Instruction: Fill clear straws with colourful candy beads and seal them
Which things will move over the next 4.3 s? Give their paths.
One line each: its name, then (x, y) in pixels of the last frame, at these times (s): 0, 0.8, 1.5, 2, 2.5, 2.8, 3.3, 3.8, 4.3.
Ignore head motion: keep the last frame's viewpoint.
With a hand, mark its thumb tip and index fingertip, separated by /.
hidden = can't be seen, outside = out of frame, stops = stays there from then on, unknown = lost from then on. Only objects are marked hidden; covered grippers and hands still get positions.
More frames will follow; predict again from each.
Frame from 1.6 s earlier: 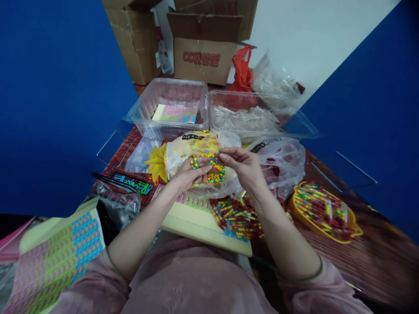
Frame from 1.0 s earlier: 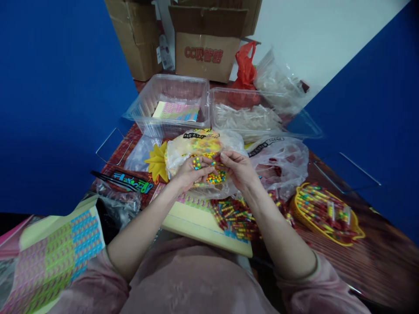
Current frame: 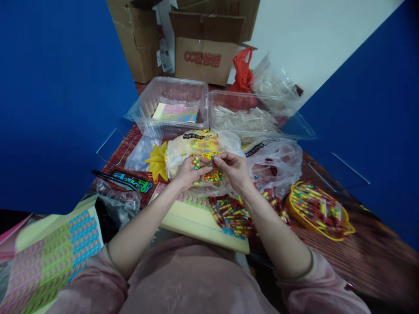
clear straw with candy beads: (212, 160) (252, 163) (251, 161) (209, 159) (208, 161) (208, 160) (210, 160) (209, 162) (213, 159)
left hand: (215, 170)/(208, 163) (208, 151)/(204, 152) (211, 160)/(207, 157) (212, 164)/(209, 159) (212, 166)/(209, 162) (211, 164)/(206, 161) (212, 164)/(204, 161) (209, 166)/(209, 163) (212, 162)/(205, 160)
right hand: (211, 159)/(212, 160) (251, 163)/(249, 161) (248, 164)/(252, 160) (211, 161)/(210, 164) (213, 163)/(208, 164) (214, 163)/(210, 163) (214, 160)/(210, 160) (214, 163)/(208, 164) (219, 161)/(216, 158)

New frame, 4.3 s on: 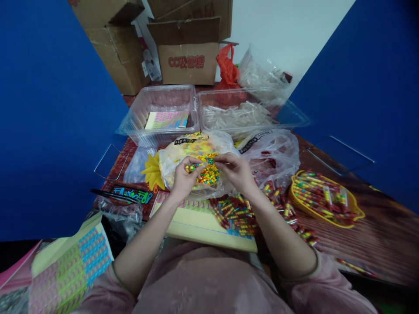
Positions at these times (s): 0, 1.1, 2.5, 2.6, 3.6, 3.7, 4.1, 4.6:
clear straw with candy beads: (208, 162) (202, 161) (200, 162) (200, 163) (255, 162) (253, 160) hidden hidden
left hand: (207, 166)/(200, 165) (200, 162)/(193, 164) (198, 162)/(192, 166) (199, 161)/(192, 166) (202, 161)/(198, 154) (202, 161)/(194, 157) (206, 164)/(199, 162) (203, 166)/(204, 156)
right hand: (214, 163)/(211, 161) (208, 160)/(206, 161) (205, 162)/(202, 161) (204, 163)/(201, 161) (254, 162)/(251, 163) (252, 160)/(249, 159) (248, 159)/(246, 156) (250, 164)/(249, 164)

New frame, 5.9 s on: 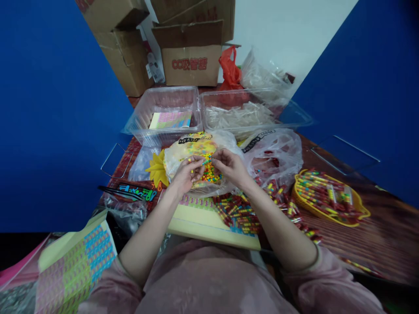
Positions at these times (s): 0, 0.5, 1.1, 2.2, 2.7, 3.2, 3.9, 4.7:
clear straw with candy beads: (209, 158) (208, 161) (212, 154) (204, 158) (246, 157) (263, 162) (232, 155) (208, 162)
right hand: (209, 161)/(211, 159) (210, 163)/(209, 164) (216, 156)/(214, 153) (209, 158)/(210, 159) (247, 155)/(245, 154) (261, 164)/(257, 163) (236, 155)/(231, 152) (211, 164)/(205, 164)

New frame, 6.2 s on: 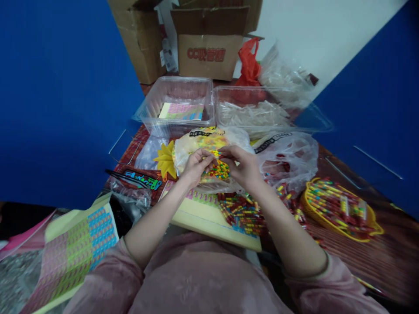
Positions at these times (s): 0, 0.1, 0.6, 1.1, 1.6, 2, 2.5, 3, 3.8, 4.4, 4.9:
clear straw with candy beads: (217, 154) (219, 155) (216, 157) (277, 174) (258, 194) hidden hidden hidden hidden hidden hidden
pile of filled candy straws: (247, 212) (247, 212) (247, 212) (247, 212) (247, 212) (257, 210) (268, 209) (275, 209) (273, 212) (257, 208) (257, 209)
left hand: (220, 155)/(211, 158) (219, 155)/(211, 158) (219, 155)/(210, 158) (217, 149)/(212, 143) (243, 167)/(240, 165) (246, 216)/(243, 197) (238, 211)/(237, 189) (239, 210)/(238, 189) (265, 209)/(278, 197) (262, 170)/(271, 171) (264, 167)/(263, 166)
right hand: (225, 159)/(219, 153) (224, 160)/(219, 153) (221, 160)/(213, 157) (288, 176)/(282, 168) (269, 196)/(262, 195) (257, 191)/(250, 184) (241, 205)/(234, 200) (271, 209)/(264, 207) (282, 183)/(277, 175) (277, 195)/(269, 189) (262, 184)/(258, 178)

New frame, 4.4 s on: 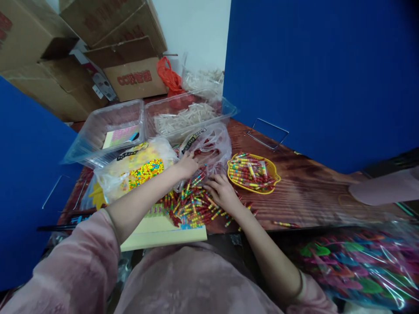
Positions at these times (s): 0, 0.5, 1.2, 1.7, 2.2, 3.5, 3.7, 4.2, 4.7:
plastic bag of red pieces: (206, 151) (207, 150) (206, 151) (209, 150) (206, 153) (183, 158) stops
left hand: (193, 169)/(204, 166) (194, 166)/(196, 164) (189, 152)/(190, 151) (187, 154)/(190, 154) (196, 179)/(193, 179) (128, 215)/(132, 203) (124, 213)/(130, 201) (123, 206)/(128, 195) (100, 165)/(103, 158)
right hand: (206, 186)/(202, 183) (195, 181)/(194, 176) (201, 191)/(196, 184) (204, 189)/(202, 182) (207, 173)/(203, 171) (170, 128)/(170, 118) (168, 138)/(169, 126) (170, 135)/(170, 127) (170, 132)/(168, 126)

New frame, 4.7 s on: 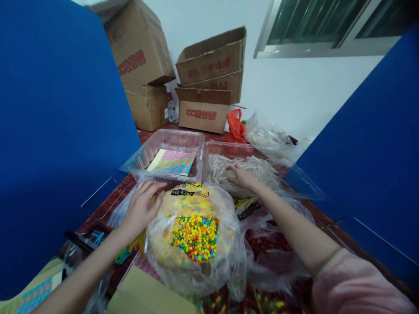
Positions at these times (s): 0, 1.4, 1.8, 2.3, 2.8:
bunch of empty clear straws: hidden hidden (227, 165) (234, 158) (207, 217)
left hand: (162, 194)/(167, 187) (168, 179)/(169, 173) (168, 174)/(167, 168) (194, 199)/(192, 191) (197, 201)/(206, 207)
right hand: (229, 178)/(227, 170) (227, 175)/(220, 166) (227, 172)/(224, 168) (228, 156)/(231, 155) (209, 207)/(211, 202)

